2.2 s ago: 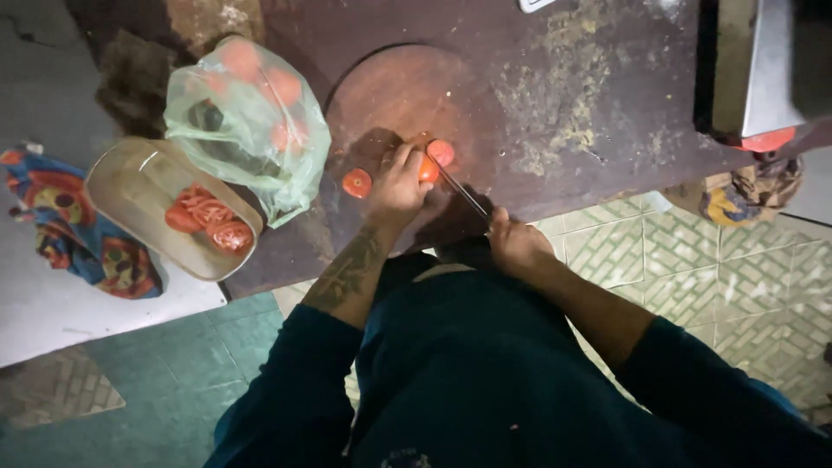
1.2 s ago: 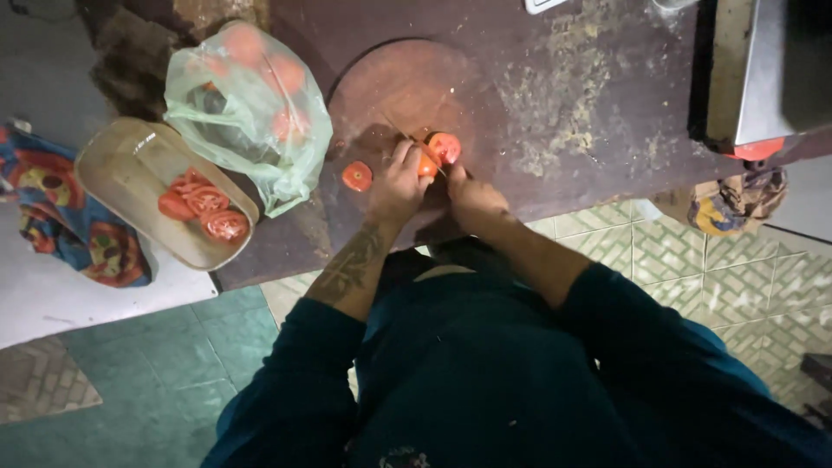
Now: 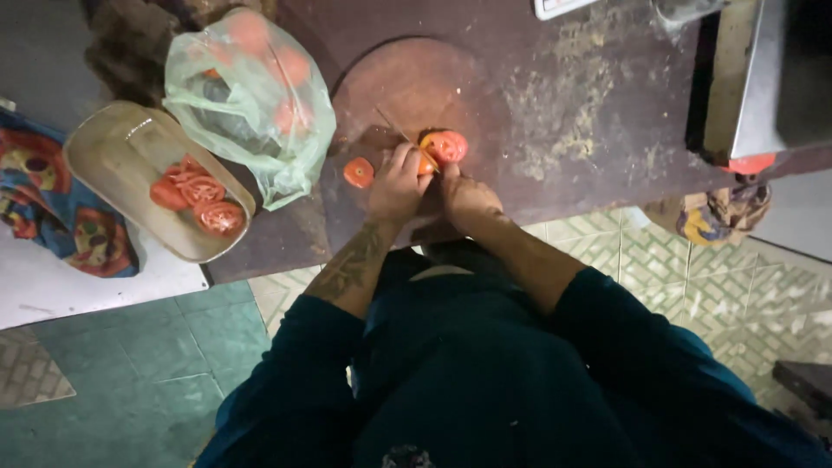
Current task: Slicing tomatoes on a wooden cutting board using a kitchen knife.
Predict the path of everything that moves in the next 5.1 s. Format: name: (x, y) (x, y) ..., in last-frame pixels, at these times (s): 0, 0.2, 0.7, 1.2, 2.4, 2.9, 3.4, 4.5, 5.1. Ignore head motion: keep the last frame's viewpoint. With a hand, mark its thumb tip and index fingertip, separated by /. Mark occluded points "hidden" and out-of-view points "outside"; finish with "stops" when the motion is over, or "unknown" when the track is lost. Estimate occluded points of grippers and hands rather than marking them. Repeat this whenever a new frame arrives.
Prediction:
kitchen knife: (421, 151) (458, 192) (433, 171) (441, 180) (459, 208) (440, 176) (425, 172) (417, 164) (456, 206)
red tomato: (424, 162) (427, 164) (423, 168) (420, 175) (416, 176) (416, 166) (413, 175) stops
right hand: (453, 193)/(458, 188) (479, 228)/(489, 222) (453, 199)/(461, 194) (467, 214)/(476, 208) (488, 239)/(493, 227) (467, 220)/(476, 200) (456, 217)/(459, 198) (444, 204)/(452, 182) (476, 244)/(487, 228)

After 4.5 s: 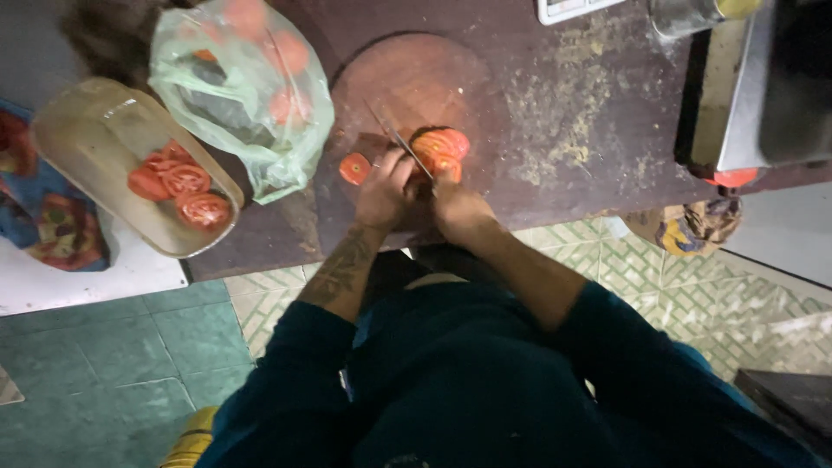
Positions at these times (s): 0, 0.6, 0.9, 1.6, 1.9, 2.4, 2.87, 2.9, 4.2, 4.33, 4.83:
kitchen knife: (413, 156) (452, 201) (440, 191) (408, 147) (413, 162) (445, 193) (478, 194) (470, 201) (530, 213) (517, 234) (500, 186)
red tomato: (412, 174) (413, 170) (411, 169) (402, 151) (399, 143) (393, 130) (383, 129) (383, 129) (373, 117) hidden hidden
bunch of tomato slices: (442, 149) (442, 149) (442, 149) (442, 149) (442, 149) (442, 149) (456, 150) (456, 150) (107, 136) stops
left hand: (416, 179)/(411, 154) (417, 176)/(408, 154) (417, 173)/(408, 151) (416, 176)/(406, 154) (411, 179)/(402, 154) (399, 144)/(388, 127) (473, 166)/(451, 130) (472, 165)/(450, 129) (388, 132)/(381, 116) (394, 139)/(383, 120) (365, 185)/(372, 167)
right hand: (440, 198)/(448, 176) (471, 239)/(482, 224) (460, 229)/(474, 200) (432, 190)/(446, 175) (439, 201)/(448, 182) (463, 232)/(476, 217) (470, 218)/(489, 200) (462, 218)/(478, 202) (530, 255)/(538, 249) (517, 269)/(525, 262) (497, 226)/(510, 213)

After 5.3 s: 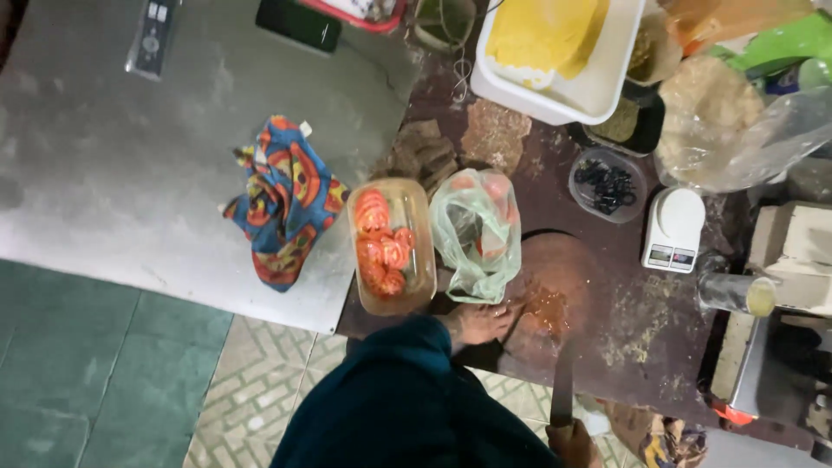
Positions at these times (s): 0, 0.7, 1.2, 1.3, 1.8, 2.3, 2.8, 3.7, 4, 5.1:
kitchen knife: (562, 396) (544, 391) (531, 387) (535, 396) (557, 426) (577, 416) (580, 374) (567, 314) (566, 358) (555, 359)
red tomato: hidden hidden hidden hidden hidden (485, 232) (582, 332) (571, 332) stops
left hand: (489, 336)/(505, 321) (190, 125)/(228, 115) (273, 83)/(291, 76) (365, 159)/(378, 155) (512, 255)/(518, 245) (494, 240)/(495, 214) (579, 346)/(591, 325) (566, 339)/(579, 323) stops

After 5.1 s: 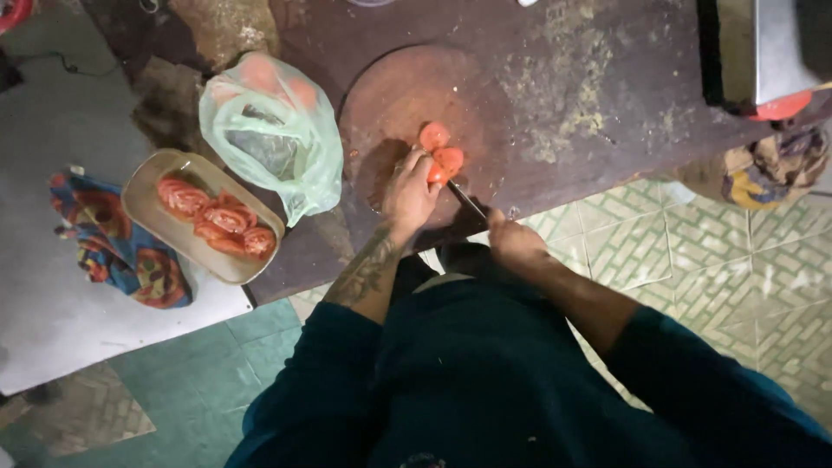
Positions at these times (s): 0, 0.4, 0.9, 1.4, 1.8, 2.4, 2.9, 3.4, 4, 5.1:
kitchen knife: (468, 202) (438, 163) (435, 161) (464, 198) (458, 192) (439, 172) (457, 195) (441, 178) (458, 185) (442, 178)
left hand: (439, 182)/(431, 156) (438, 180)/(432, 158) (436, 182)/(427, 159) (437, 184)/(425, 159) (439, 180)/(426, 157) (436, 180)/(424, 156) (434, 189)/(424, 165) (434, 191)/(423, 170) (420, 166)/(419, 143) (426, 191)/(404, 148)
right hand: (491, 223)/(499, 207) (461, 193)/(467, 187) (469, 201)/(474, 193) (484, 227)/(494, 212) (479, 220)/(487, 210) (462, 206)/(467, 187) (483, 222)/(490, 223) (470, 213)/(476, 209) (468, 225)/(485, 209) (463, 223)/(473, 209)

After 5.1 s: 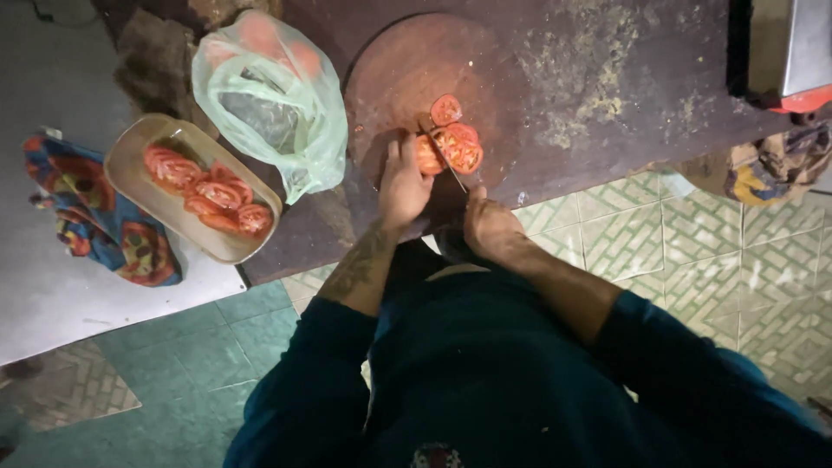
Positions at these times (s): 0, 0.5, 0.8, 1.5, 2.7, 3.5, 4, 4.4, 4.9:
kitchen knife: (449, 165) (463, 189) (452, 166) (434, 149) (453, 173) (466, 197) (457, 179) (431, 155) (437, 156)
left hand: (432, 179)/(411, 132) (443, 170)/(430, 140) (443, 174)/(433, 147) (436, 174)/(428, 151) stops
right hand: (469, 213)/(480, 199) (487, 216)/(491, 210) (482, 203)/(487, 192) (471, 196)/(473, 177) (477, 214)/(489, 199) (490, 224)/(498, 208) (480, 218)/(489, 210) (463, 196)/(471, 167) (464, 193)/(471, 166)

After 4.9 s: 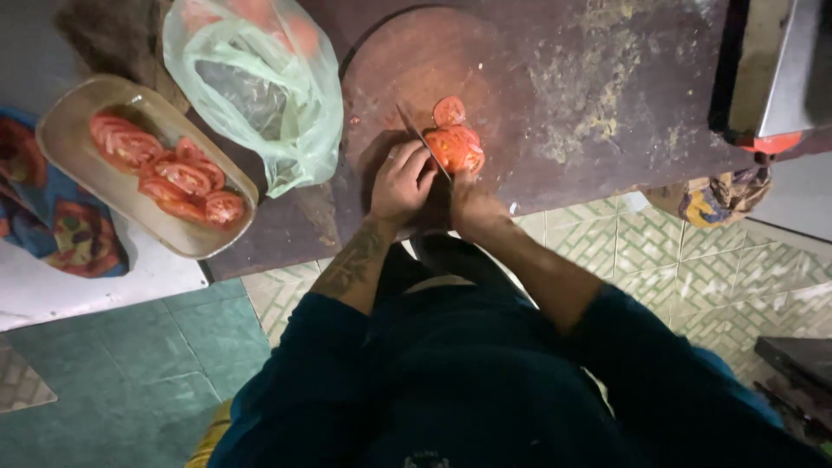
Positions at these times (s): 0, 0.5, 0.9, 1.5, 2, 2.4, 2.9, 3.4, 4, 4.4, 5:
kitchen knife: (432, 152) (476, 193) (463, 174) (455, 183) (450, 190) (445, 204) (446, 223) (533, 201) (495, 164) (311, 206) (503, 201)
red tomato: (426, 165) (434, 155) (442, 183) (443, 189) (441, 187) (439, 192) (440, 181) (380, 149) stops
bunch of tomato slices: (455, 147) (479, 138) (498, 116) (498, 116) (498, 116) (498, 116) (498, 116) (498, 116) (506, 110) (247, 144) (159, 159)
left hand: (435, 172)/(430, 149) (440, 167)/(434, 142) (468, 204)/(441, 151) (476, 203)/(441, 143) (477, 206)/(439, 143) (474, 208)/(438, 148) (472, 196)/(432, 137) (451, 208)/(460, 183) (525, 114)/(506, 70) (279, 136)/(239, 115) (396, 160)/(350, 118)
right hand: (457, 193)/(467, 167) (488, 225)/(500, 209) (476, 211)/(487, 212) (463, 220)/(474, 219) (458, 232)/(470, 230) (452, 239)/(461, 225) (452, 249)/(456, 241) (528, 241)/(542, 245) (488, 177)/(500, 182) (323, 225)/(334, 204) (534, 252)/(537, 242)

